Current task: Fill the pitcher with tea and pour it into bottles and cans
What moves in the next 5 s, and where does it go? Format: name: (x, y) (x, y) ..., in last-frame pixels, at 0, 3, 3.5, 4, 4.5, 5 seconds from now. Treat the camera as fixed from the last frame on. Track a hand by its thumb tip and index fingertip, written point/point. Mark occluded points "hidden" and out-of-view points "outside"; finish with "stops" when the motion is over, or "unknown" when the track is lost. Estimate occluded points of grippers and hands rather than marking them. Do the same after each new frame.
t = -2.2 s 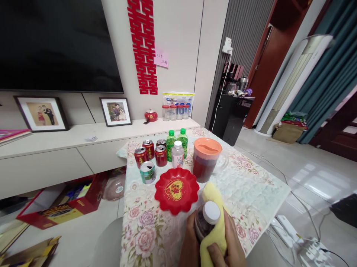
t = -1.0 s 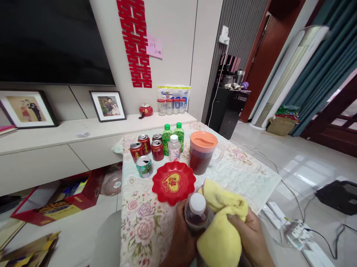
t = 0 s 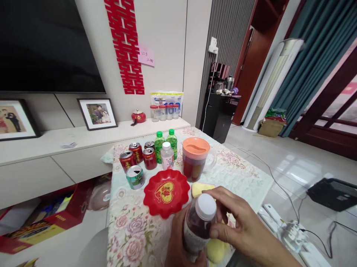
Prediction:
tea-filled bottle with white cap: (199, 224) (207, 136) stops
clear bottle with illustrated label: (167, 156) (163, 156) (154, 145) (218, 211) (205, 210) (199, 212)
white bottle cap: (166, 145) hidden (163, 130) (226, 183) (207, 179) (213, 166)
right hand: (206, 229)/(197, 198) (162, 150)/(165, 146) (161, 136)/(165, 134) (232, 192)/(220, 180) (203, 189)/(202, 187) (216, 177)/(206, 166)

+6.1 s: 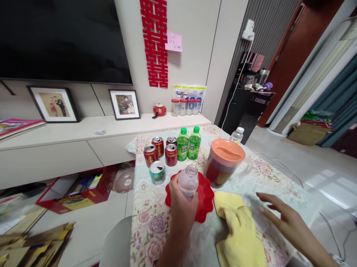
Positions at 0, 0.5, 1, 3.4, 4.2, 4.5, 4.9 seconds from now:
pitcher with orange lid: (223, 162) (222, 163) (221, 162) hidden (224, 174) stops
right hand: (258, 205)/(255, 195) (247, 162)/(242, 166) (243, 156)/(249, 171) unknown

